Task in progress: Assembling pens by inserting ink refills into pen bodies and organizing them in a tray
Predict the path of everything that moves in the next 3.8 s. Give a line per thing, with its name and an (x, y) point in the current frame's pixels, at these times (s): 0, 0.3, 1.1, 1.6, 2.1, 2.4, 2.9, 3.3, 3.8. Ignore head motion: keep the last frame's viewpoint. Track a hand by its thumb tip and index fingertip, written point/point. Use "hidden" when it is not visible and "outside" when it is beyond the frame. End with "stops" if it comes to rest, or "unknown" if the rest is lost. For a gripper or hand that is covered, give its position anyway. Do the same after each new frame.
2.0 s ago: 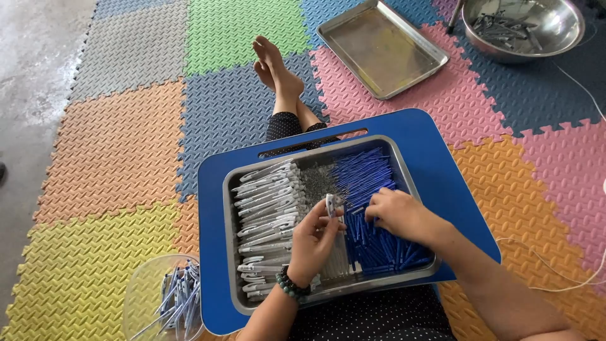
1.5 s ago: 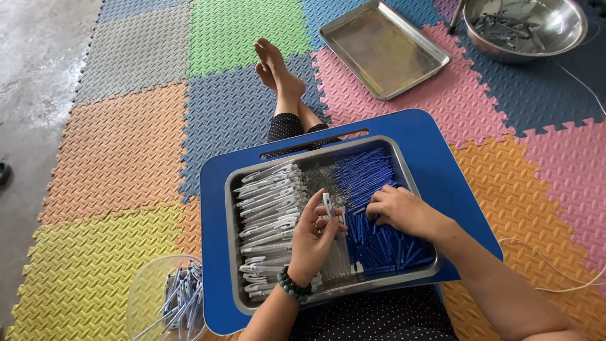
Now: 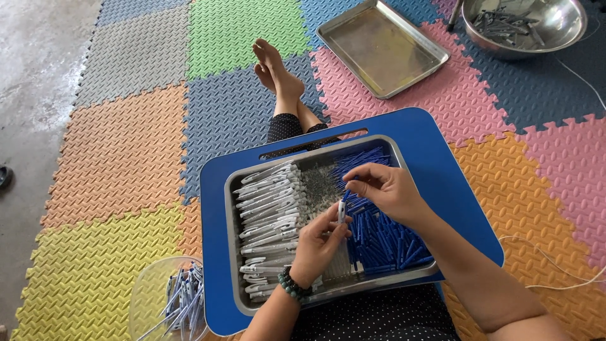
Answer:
white pen barrel: (341, 213) (344, 213) (342, 205) (344, 205) (343, 205) (338, 202) (149, 271) hidden hidden
blue pen plunger: (346, 192) (346, 192) (346, 185) (348, 187) (347, 187) (341, 182) (147, 255) hidden hidden
left hand: (346, 229)/(344, 200) (346, 232)/(349, 208) (339, 229)/(343, 212) (341, 228)/(345, 214) (339, 228)/(344, 215) (337, 225)/(340, 213) (153, 284)/(149, 282) (217, 237)/(207, 222) (344, 225)/(339, 206)
right hand: (349, 190)/(345, 180) (349, 189)/(343, 177) (350, 181)/(345, 178) (349, 185)/(348, 188) (348, 187)/(344, 189) (349, 179)/(340, 175) (342, 199)/(347, 200) (340, 208)/(345, 203) (344, 202)/(346, 196)

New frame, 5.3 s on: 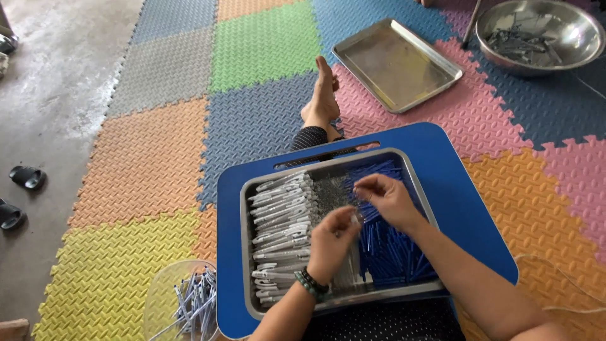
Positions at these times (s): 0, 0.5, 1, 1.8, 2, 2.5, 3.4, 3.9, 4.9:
white pen barrel: (355, 220) (348, 212) (347, 217) (349, 214) (350, 215) (360, 221) (338, 215) (348, 214) (349, 212)
left hand: (359, 229)/(354, 209) (349, 221)/(339, 197) (346, 219)/(340, 195) (348, 220)/(347, 201) (348, 220)/(348, 200) (356, 228)/(360, 208) (336, 215)/(332, 192) (345, 219)/(345, 201) (347, 228)/(348, 210)
right hand: (359, 194)/(356, 188) (352, 206)/(351, 198) (361, 195)/(355, 190) (388, 187)/(381, 187) (384, 194)/(379, 195) (377, 183)/(362, 189) (391, 206)/(377, 196) (364, 187)/(361, 171) (353, 199)/(351, 183)

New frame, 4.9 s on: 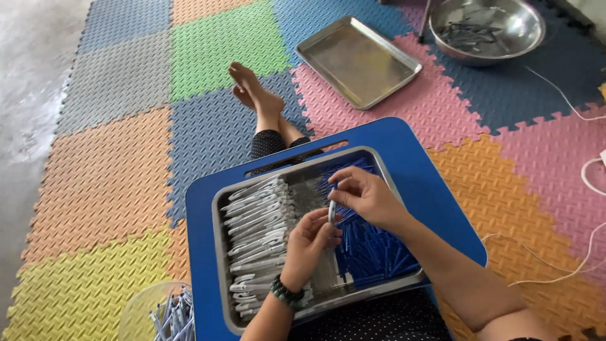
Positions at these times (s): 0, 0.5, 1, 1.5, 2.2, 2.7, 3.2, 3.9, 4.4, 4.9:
white pen barrel: (331, 212) (342, 206) (343, 207) (326, 199) hidden hidden hidden hidden hidden hidden
blue pen plunger: (334, 190) (348, 186) (348, 189) (327, 181) hidden hidden hidden hidden hidden hidden
left hand: (330, 228)/(330, 210) (337, 232)/(342, 218) (337, 231)/(344, 218) (324, 223)/(325, 208) (160, 293)/(148, 287) (338, 232)/(326, 229) (329, 226)/(328, 216) (319, 223)/(315, 210) stops
right hand: (334, 199)/(331, 183) (350, 179)/(343, 180) (349, 187)/(342, 189) (347, 176)/(338, 176) (323, 214)/(327, 209) (329, 208)/(328, 201) (333, 204)/(323, 193) (333, 216)/(322, 199) (334, 223)/(324, 208) (335, 197)/(328, 184)

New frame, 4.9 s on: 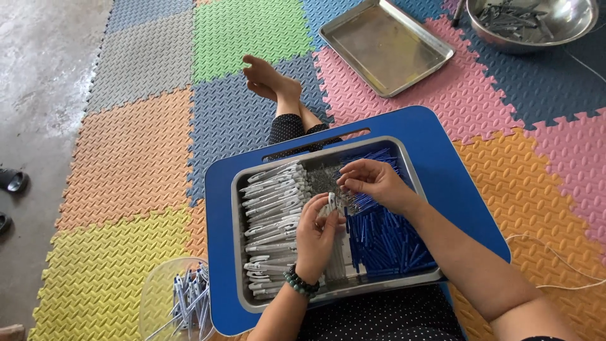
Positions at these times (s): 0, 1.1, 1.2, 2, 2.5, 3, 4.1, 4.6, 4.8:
white pen barrel: (332, 203) (331, 203) (330, 203) (335, 206) (338, 207) (351, 216) (339, 206) stops
left hand: (332, 212)/(331, 198) (332, 212)/(325, 188) (331, 212)/(324, 188) (337, 216)/(330, 191) (340, 216)/(335, 193) (350, 224)/(351, 200) (341, 216)/(338, 193) stops
right hand: (347, 185)/(341, 171) (376, 180)/(376, 177) (373, 180)/(376, 177) (376, 171)/(377, 173) (374, 180)/(367, 185) (365, 172)/(358, 160) (384, 197)/(365, 182) (352, 177)/(349, 160) (353, 180)/(349, 160)

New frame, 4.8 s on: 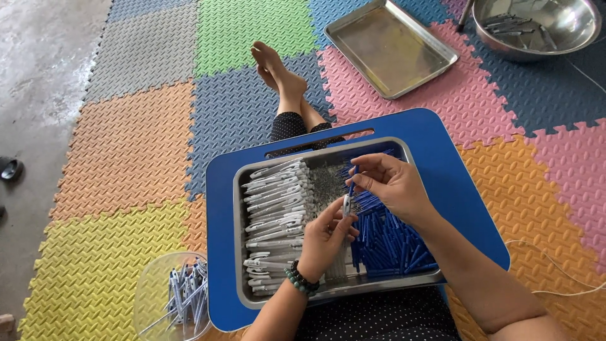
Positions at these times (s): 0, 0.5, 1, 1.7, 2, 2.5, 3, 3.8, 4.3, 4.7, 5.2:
white pen barrel: (347, 207) (349, 201) (348, 204) (350, 199) (350, 196) (348, 199) (222, 200) hidden hidden hidden hidden
left hand: (348, 219)/(345, 196) (352, 220)/(349, 196) (346, 218)/(348, 206) (344, 217)/(348, 208) (344, 218)/(345, 208) (342, 218)/(346, 211) (243, 219)/(239, 210) (214, 229)/(201, 218) (333, 223)/(330, 209) (338, 221)/(334, 213) (346, 217)/(353, 198)
right hand: (358, 181)/(355, 161) (357, 178)/(350, 167) (351, 179)/(352, 176) (354, 174)/(354, 176) (353, 175)/(356, 179) (350, 177)/(352, 181) (358, 199)/(356, 195) (350, 235)/(350, 224) (353, 221)/(357, 214) (348, 216)/(353, 214) (358, 190)/(353, 185)

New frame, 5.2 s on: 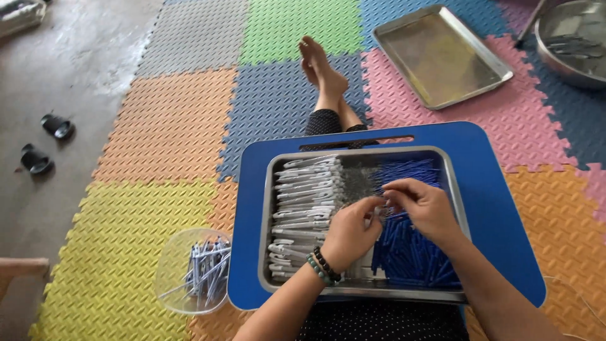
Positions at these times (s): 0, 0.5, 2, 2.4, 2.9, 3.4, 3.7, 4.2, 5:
white pen barrel: (378, 208) (379, 214) (380, 216) (373, 215) (373, 217) (375, 220) (374, 218) (364, 210) (365, 206)
blue ink refill: hidden hidden hidden (397, 196) (386, 199) (389, 190) (385, 191) hidden hidden
left hand: (373, 220)/(383, 201) (380, 221)/(379, 206) (377, 226)/(379, 206) (373, 219)/(375, 203) (374, 221)/(376, 205) (375, 224)/(378, 208) (375, 223)/(377, 206) (363, 212)/(363, 194) (365, 218)/(363, 192)
right hand: (389, 194)/(385, 189) (378, 207)/(381, 201) (423, 196)/(416, 188) (414, 187)/(410, 186) (398, 183)/(379, 193) (396, 169)/(396, 157) (390, 175)/(390, 161) (373, 213)/(380, 209) (382, 198)/(379, 171)

